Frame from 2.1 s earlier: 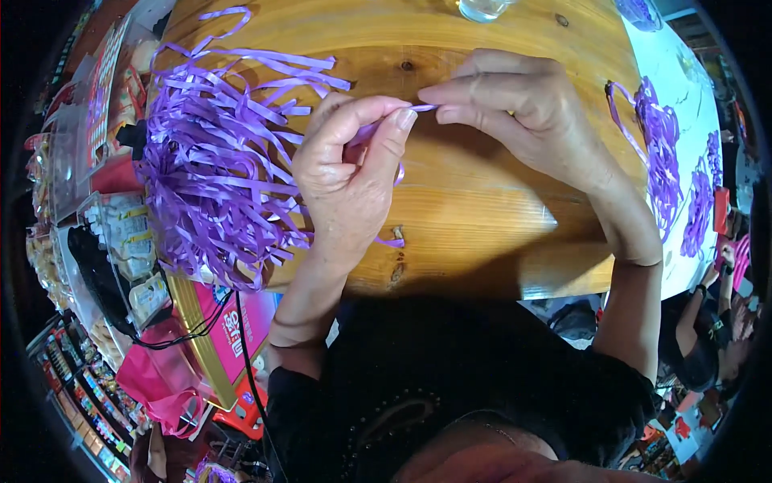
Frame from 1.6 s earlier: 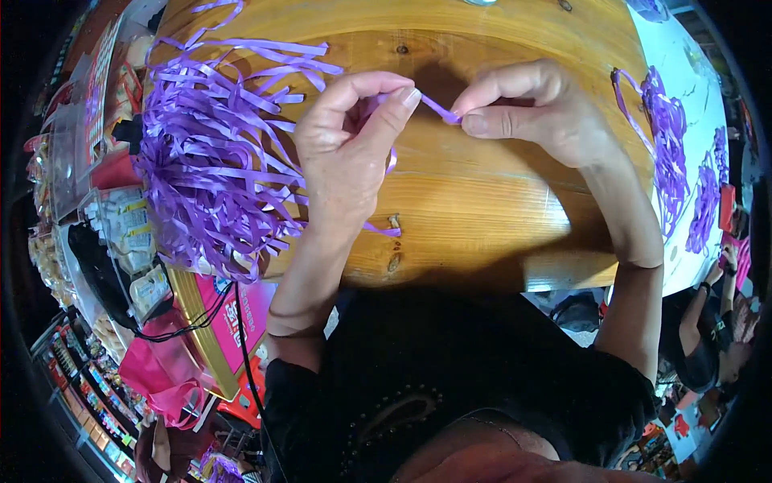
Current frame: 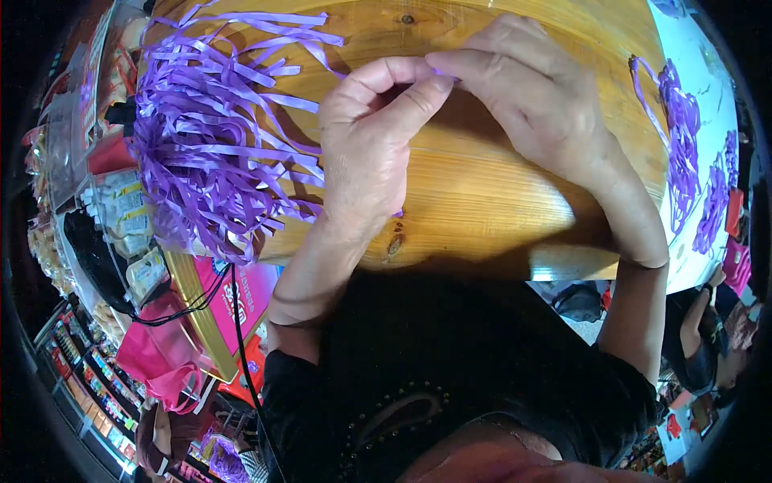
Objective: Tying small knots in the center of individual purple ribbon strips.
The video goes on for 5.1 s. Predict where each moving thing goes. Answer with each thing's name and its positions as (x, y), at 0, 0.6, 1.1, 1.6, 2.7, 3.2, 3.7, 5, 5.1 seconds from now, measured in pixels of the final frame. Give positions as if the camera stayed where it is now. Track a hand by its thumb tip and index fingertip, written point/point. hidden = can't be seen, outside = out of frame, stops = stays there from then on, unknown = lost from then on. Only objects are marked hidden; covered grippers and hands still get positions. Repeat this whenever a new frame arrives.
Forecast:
purple ribbon strip: (444, 75) (462, 64) (452, 61) (435, 60) (460, 77) (465, 74) (446, 66) (421, 87) (457, 79)
left hand: (440, 78)/(441, 72) (453, 76)/(446, 71) (446, 78)/(439, 65) (426, 81)/(424, 58) (448, 87)/(455, 71) (442, 89)/(454, 71) (437, 80)/(432, 58) (448, 92)/(450, 80) (437, 84)/(439, 76)
right hand: (471, 86)/(450, 60) (490, 79)/(500, 61) (497, 98)/(490, 83) (466, 66)/(465, 47) (478, 89)/(480, 76) (492, 72)/(487, 64) (488, 66)/(492, 42) (488, 103)/(468, 68) (500, 86)/(492, 60)

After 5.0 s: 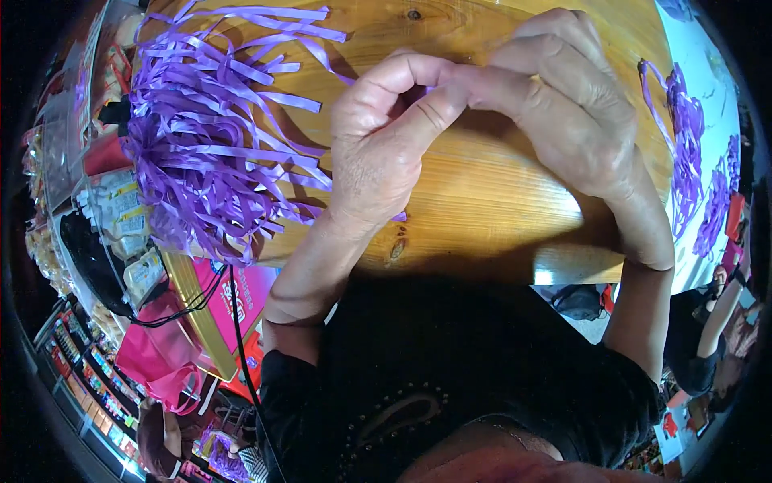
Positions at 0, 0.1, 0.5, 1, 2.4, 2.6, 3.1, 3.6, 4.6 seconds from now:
purple ribbon strip: (434, 88) (472, 81) (447, 71) (450, 69) (492, 63) (486, 43) (457, 54) (472, 78) (450, 74)
left hand: (462, 94)/(465, 82) (450, 85)/(452, 76) (423, 66)/(420, 61) (429, 74)/(427, 63) (460, 70)/(456, 57) (460, 73)/(458, 58) (472, 82)/(461, 60) (466, 89)/(472, 74) (450, 85)/(445, 73)
right hand: (506, 109)/(488, 71) (518, 91)/(512, 63) (507, 54)/(495, 20) (478, 96)/(452, 60) (543, 100)/(511, 60) (528, 77)/(502, 27) (482, 71)/(461, 32) (494, 89)/(467, 62) (482, 89)/(482, 62)

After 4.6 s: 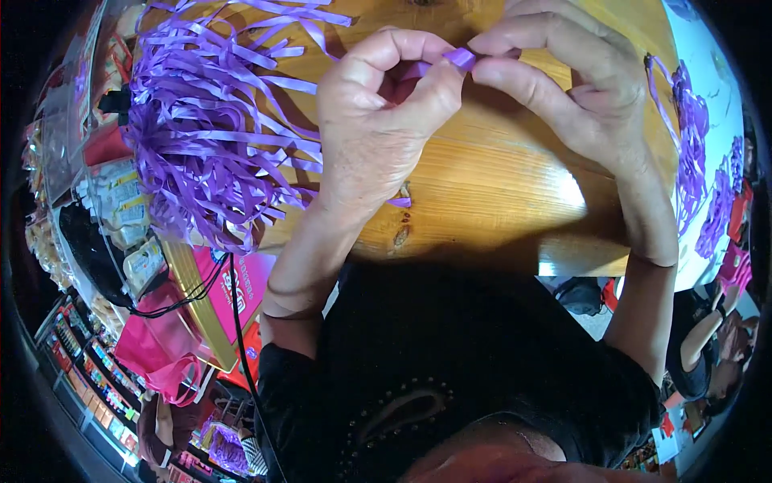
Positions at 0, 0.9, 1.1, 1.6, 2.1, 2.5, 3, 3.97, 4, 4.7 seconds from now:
purple ribbon strip: (458, 58) (449, 53) (455, 61) (485, 69) (482, 56) (475, 50) (467, 72) (507, 65) (511, 55) (488, 65)
left hand: (458, 69)/(453, 57) (447, 70)/(440, 46) (452, 77)/(448, 55) (476, 92)/(476, 66) (460, 81)/(459, 58) (456, 76)/(454, 54) (459, 81)/(459, 66) (461, 81)/(461, 51) (454, 76)/(459, 41) (127, 122)/(128, 112)
right hand: (491, 73)/(492, 45) (492, 72)/(485, 40) (499, 78)/(493, 47) (513, 72)/(512, 62) (539, 91)/(543, 92) (571, 75)/(566, 66) (497, 97)/(484, 38) (456, 149)/(410, 67) (456, 166)/(399, 78) (633, 94)/(617, 75)

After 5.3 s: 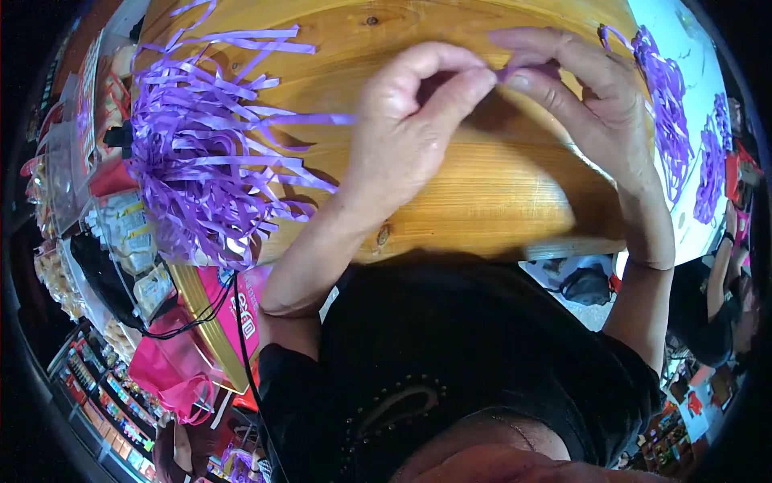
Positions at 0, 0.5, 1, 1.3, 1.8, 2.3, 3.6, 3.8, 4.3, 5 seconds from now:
purple ribbon strip: (502, 76) (470, 54) (377, 37) (366, 31) (372, 37) (396, 41) (395, 33) (402, 37) (398, 61) (389, 42)
left hand: (484, 87)/(481, 69) (461, 66)/(454, 37) (365, 47)/(365, 41) (352, 41)/(351, 37) (360, 46)/(357, 42) (382, 54)/(377, 47) (400, 46)/(392, 35) (401, 50)/(394, 37) (395, 63)/(395, 54) (393, 52)/(387, 47)
right hand: (522, 82)/(499, 47) (491, 66)/(473, 37) outside outside outside (439, 36)/(421, 19) (429, 53)/(417, 24) (424, 58)/(403, 32) (438, 60)/(407, 23) (418, 48)/(418, 36)

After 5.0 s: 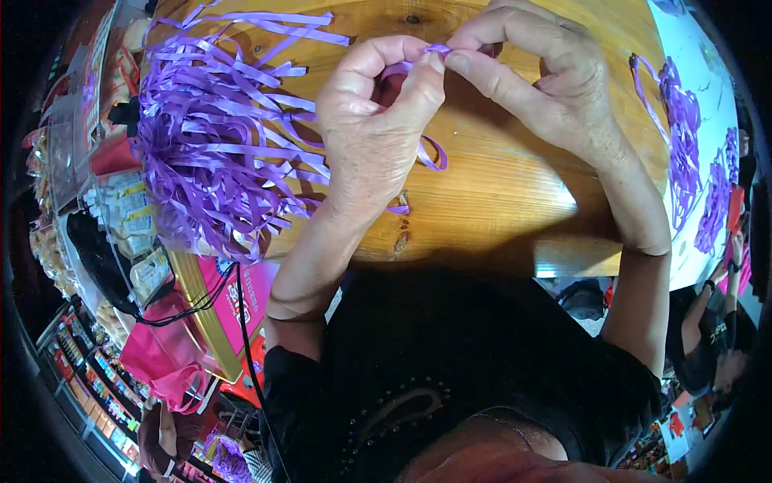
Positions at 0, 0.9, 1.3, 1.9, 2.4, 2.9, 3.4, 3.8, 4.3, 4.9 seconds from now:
purple ribbon strip: (437, 51) (427, 52) (455, 59) (453, 57) (473, 79) (493, 91) (436, 74) (396, 130) (366, 160) (445, 105)
left hand: (438, 61)/(431, 55) (415, 63)/(423, 53) (447, 78)/(441, 53) (435, 73)/(431, 58) (452, 80)/(448, 74) (482, 108)/(478, 90) (329, 142)/(322, 123) (374, 153)/(366, 121) (365, 165)/(359, 144) (164, 178)/(158, 167)
right hand: (471, 63)/(472, 51) (462, 68)/(456, 43) (515, 85)/(514, 81) (485, 56)/(472, 8) (525, 99)/(518, 71) (542, 81)/(529, 52) (721, 105)/(719, 89) (467, 166)/(439, 88) (440, 170)/(415, 140) (652, 140)/(654, 131)

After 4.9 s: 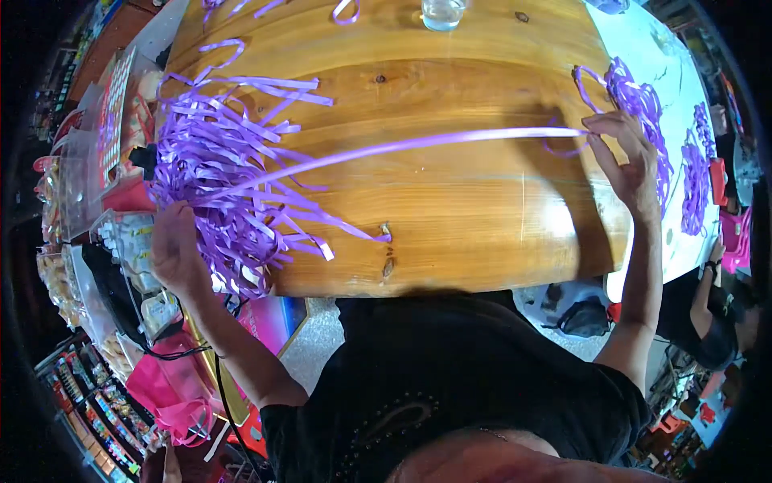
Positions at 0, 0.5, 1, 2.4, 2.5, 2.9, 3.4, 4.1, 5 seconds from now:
purple ribbon strip: (404, 144) (360, 150) (415, 143) (362, 124) (364, 124) (370, 134) (380, 142) (382, 145) (387, 154)
left hand: (180, 215)/(175, 205) (140, 248)/(144, 234) (152, 191)/(174, 182) (357, 147)/(348, 123) (356, 144)/(346, 124) (357, 152)/(355, 134) (377, 152)/(371, 143) (381, 153)/(373, 147) (389, 165)/(377, 156)
right hand: (599, 136)/(598, 127) (625, 129)/(622, 117) (634, 96)/(629, 76) (395, 135)/(375, 109) (397, 134)/(380, 112) (398, 141)/(383, 119) (403, 148)/(389, 126) (402, 159)/(382, 133) (399, 160)/(387, 148)

